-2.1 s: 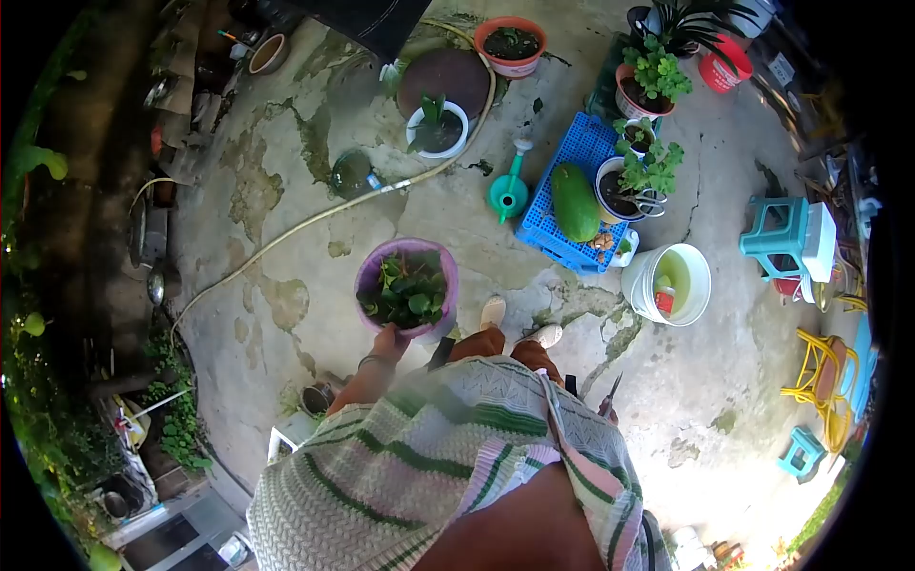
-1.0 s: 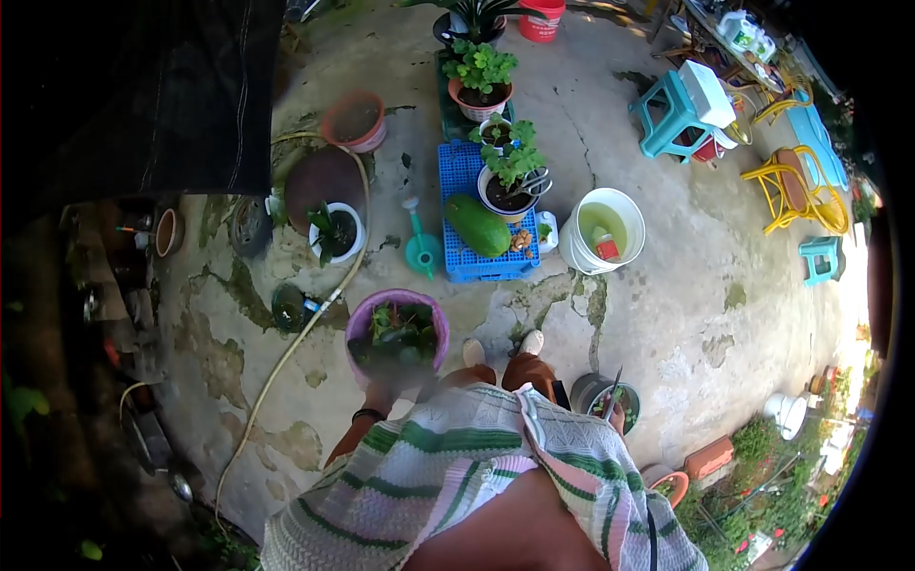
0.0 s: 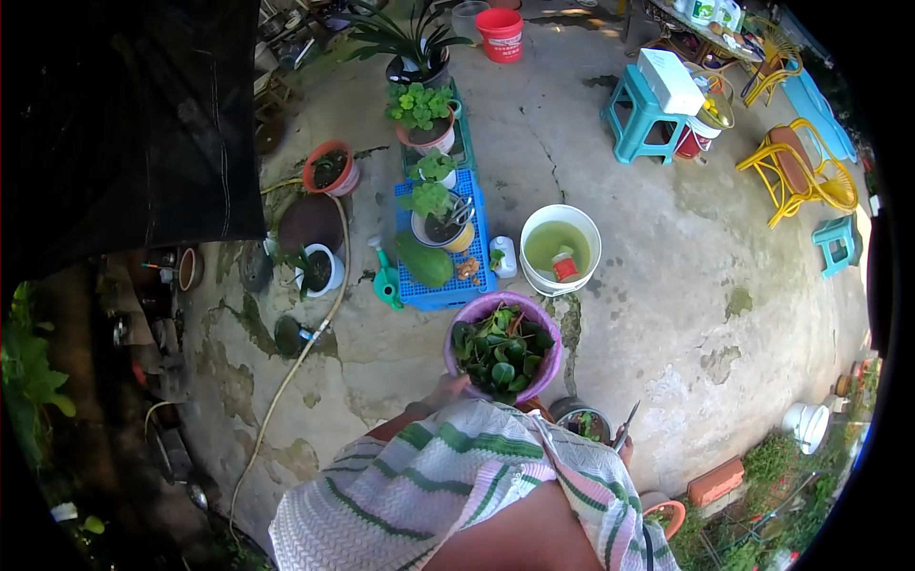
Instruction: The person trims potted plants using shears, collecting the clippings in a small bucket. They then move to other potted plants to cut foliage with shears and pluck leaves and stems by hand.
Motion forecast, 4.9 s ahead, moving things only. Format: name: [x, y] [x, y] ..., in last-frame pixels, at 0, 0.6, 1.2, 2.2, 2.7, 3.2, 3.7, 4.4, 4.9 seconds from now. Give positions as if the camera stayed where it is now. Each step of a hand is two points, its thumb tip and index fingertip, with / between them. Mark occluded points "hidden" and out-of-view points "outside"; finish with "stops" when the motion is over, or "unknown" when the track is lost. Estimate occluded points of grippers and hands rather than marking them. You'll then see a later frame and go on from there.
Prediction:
small purple bucket of clippings: [502, 347] [590, 314] [653, 252] [606, 120] [555, 99] [518, 89] [503, 81] [515, 109] [518, 109]
metal shears: [625, 430] [641, 451] [678, 409] [724, 173] [649, 79] [581, 33] [521, 22] [508, 35] [506, 41]
left hand: [470, 386]/[469, 380] [545, 332]/[548, 333] [613, 276]/[613, 278] [604, 151]/[604, 157] [566, 126]/[567, 131] [541, 111]/[544, 114] [533, 96]/[534, 99] [541, 116]/[541, 120] [540, 113]/[555, 131]
right hand: [623, 427]/[616, 437] [645, 447]/[635, 449] [676, 414]/[669, 419] [725, 172]/[722, 179] [651, 77]/[647, 81] [578, 32]/[580, 36] [517, 24]/[521, 26] [506, 36]/[508, 39] [509, 41]/[508, 45]

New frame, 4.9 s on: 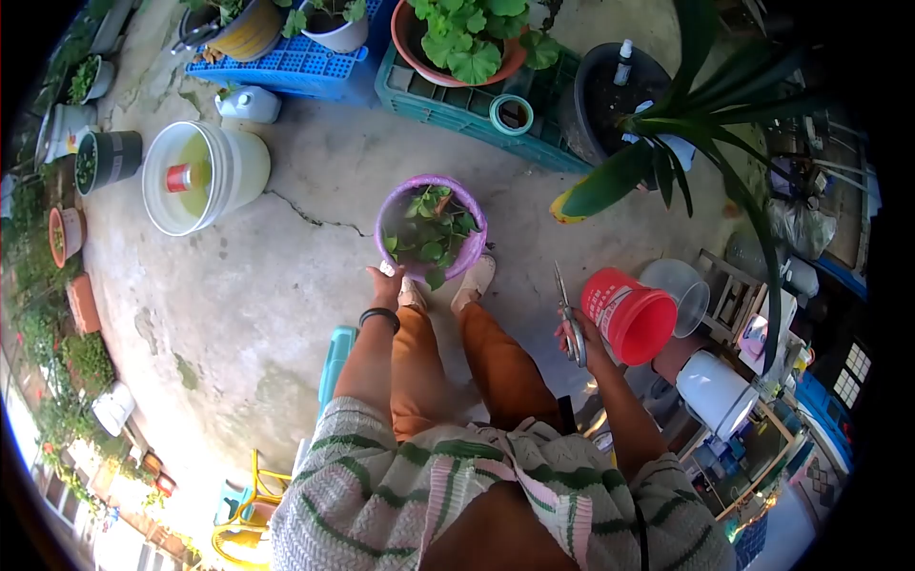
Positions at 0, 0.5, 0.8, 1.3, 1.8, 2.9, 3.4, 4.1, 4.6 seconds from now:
metal shears: [568, 317] [640, 340] [665, 268] [642, 240] [630, 232] [635, 238] [635, 250] [628, 307] [574, 310]
yellowed leaf tip: [563, 210] [563, 210] [563, 210] [558, 206] [553, 201] [555, 216] [559, 225] [569, 230] [577, 242]
left hand: [405, 265]/[366, 267] [513, 279]/[517, 275] [556, 236]/[561, 237] [552, 227]/[560, 225] [558, 221]/[561, 214] [559, 230]/[568, 231] [562, 236]/[567, 239] [565, 244]/[564, 231] [571, 255]/[568, 237]
right hand: [563, 322]/[560, 312] [637, 355]/[628, 332] [675, 293]/[655, 269] [653, 261]/[630, 238] [643, 254]/[621, 232] [653, 263]/[633, 239] [651, 271]/[636, 252] [630, 322]/[614, 309] [562, 327]/[563, 303]

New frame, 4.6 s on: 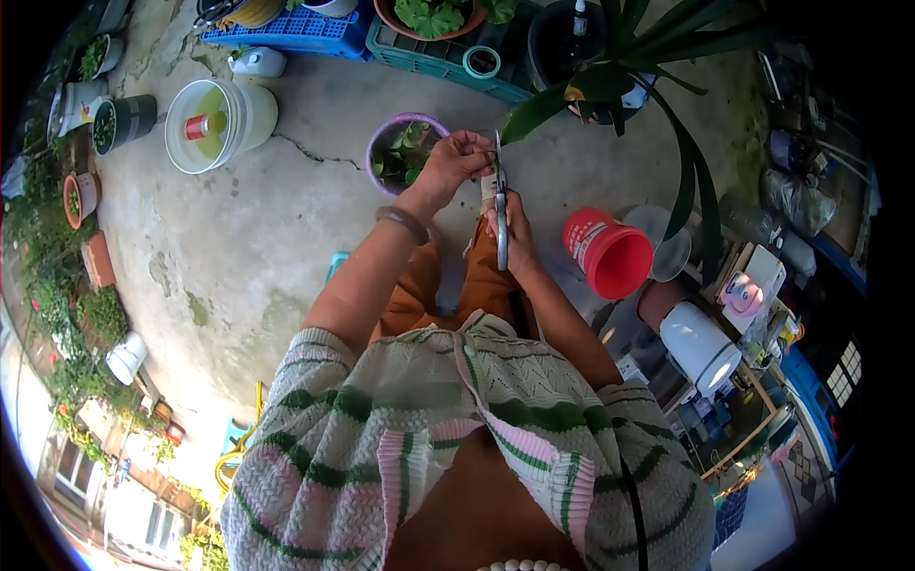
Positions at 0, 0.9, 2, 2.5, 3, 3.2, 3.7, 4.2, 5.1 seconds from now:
metal shears: [500, 200] [497, 189] [502, 185] [505, 183] [506, 173] [503, 172] [499, 217] [557, 242] [619, 160]
left hand: [489, 154]/[490, 142] [494, 151]/[494, 150] [488, 161]/[488, 163] [502, 143]/[501, 138] [501, 142]/[499, 136] [496, 143]/[495, 138] [409, 160]/[412, 165] [466, 104]/[475, 111] [567, 95]/[568, 98]
right hand: [489, 212]/[494, 196] [482, 200]/[492, 186] [487, 194]/[492, 190] [492, 194]/[498, 185] [494, 181]/[497, 174] [491, 184]/[494, 175] [490, 233]/[501, 217] [548, 262]/[550, 238] [630, 184]/[601, 169]

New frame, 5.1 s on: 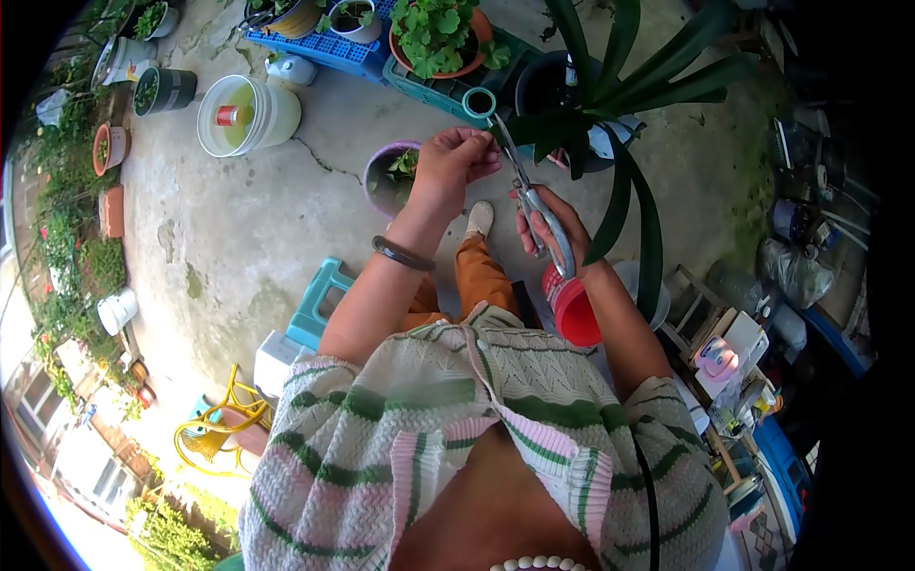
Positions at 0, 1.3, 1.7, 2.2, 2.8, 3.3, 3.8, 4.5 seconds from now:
metal shears: [528, 191] [536, 260] [561, 255] [572, 202] [570, 203] [558, 272] [525, 281] [712, 276]
left hand: [485, 134]/[488, 137] [446, 186]/[445, 172] [509, 177]/[510, 186] [534, 163]/[537, 171] [532, 169]/[536, 176] [416, 207]/[417, 212] [382, 213]/[377, 215] [354, 90]/[363, 71]
right hand: [531, 211]/[514, 199] [531, 278]/[537, 268] [561, 267]/[555, 267] [583, 209]/[572, 204] [580, 215]/[574, 208] [556, 277]/[553, 275] [517, 292]/[526, 287] [713, 338]/[689, 272]

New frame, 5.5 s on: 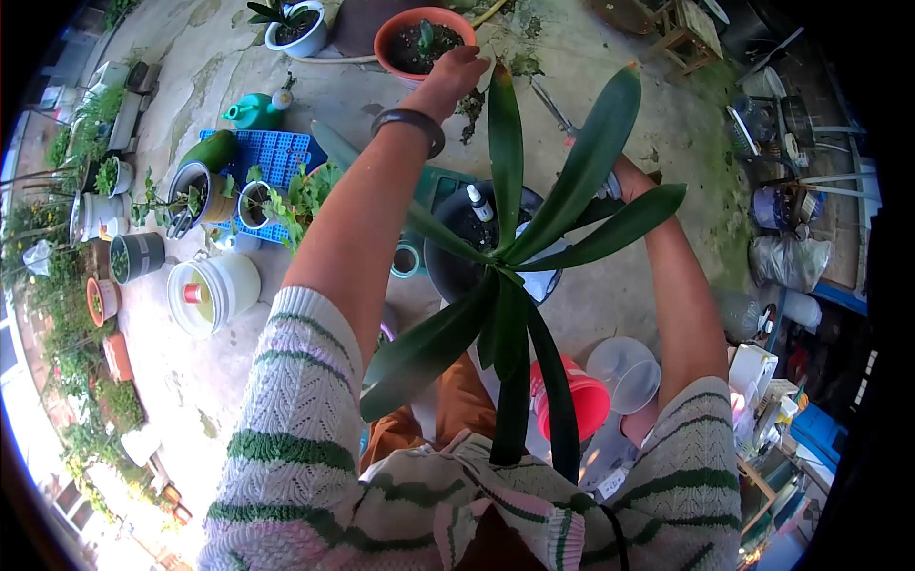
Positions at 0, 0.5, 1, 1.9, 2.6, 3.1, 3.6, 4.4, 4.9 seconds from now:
metal shears: [563, 123] [538, 135] [531, 132] [532, 131] [671, 173] [670, 159] [678, 172] [626, 219] [623, 218]
bunch of green leaf-tip clippings: [500, 79] [498, 84] [498, 78] [497, 71] hidden hidden [635, 75] hidden hidden
left hand: [489, 58]/[484, 49] [499, 68]/[499, 63] [498, 62]/[498, 59] [490, 48]/[489, 45] [640, 43]/[628, 51] [650, 55]/[633, 69] [655, 61]/[639, 66] [619, 128]/[615, 117] [611, 124]/[607, 118]
right hand: [586, 138]/[576, 148] [545, 162]/[540, 153] [538, 159]/[530, 134] [534, 153]/[530, 130] [678, 201]/[655, 168] [679, 186]/[659, 159] [682, 203]/[676, 167] [614, 216]/[622, 209] [611, 212]/[618, 204]

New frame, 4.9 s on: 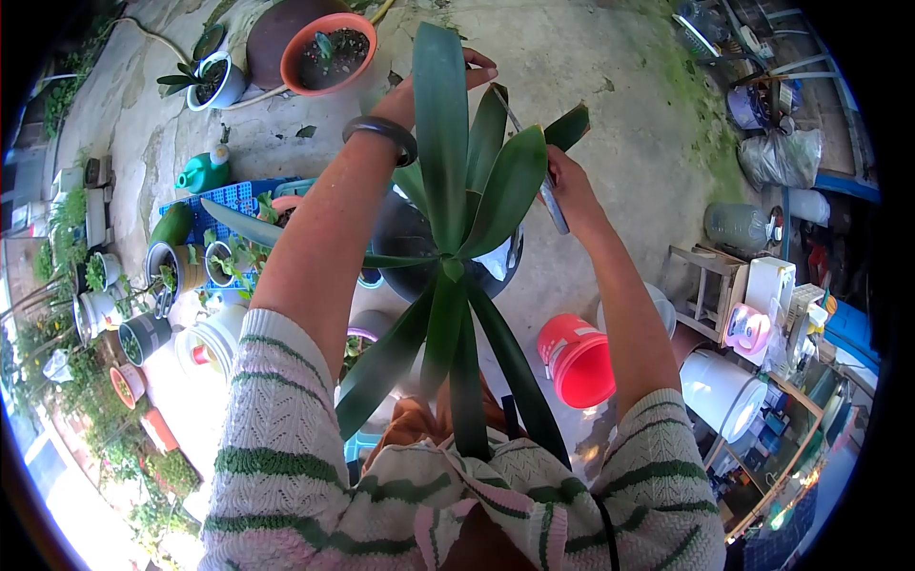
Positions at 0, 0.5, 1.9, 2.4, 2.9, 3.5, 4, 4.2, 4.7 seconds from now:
metal shears: [542, 174] [550, 165] [624, 199] [587, 180] [585, 183] [606, 215] [576, 360] [561, 377] [520, 419]
bunch of green leaf-tip clippings: hidden hidden [533, 122] [548, 119] [542, 118] [551, 49] [194, 293] [117, 416] [309, 437]
left hand: [490, 74]/[488, 68] [498, 92]/[498, 89] [584, 108]/[576, 85] [596, 113]/[588, 111] [593, 109]/[585, 105] [546, 24]/[535, 23] unknown
right hand: [522, 174]/[533, 160] [532, 174]/[545, 153] [617, 215]/[617, 201] [578, 196]/[581, 183] [576, 201]/[580, 184] [604, 229]/[600, 216] [586, 353]/[576, 353] [555, 376]/[547, 375] [510, 421]/[515, 412]

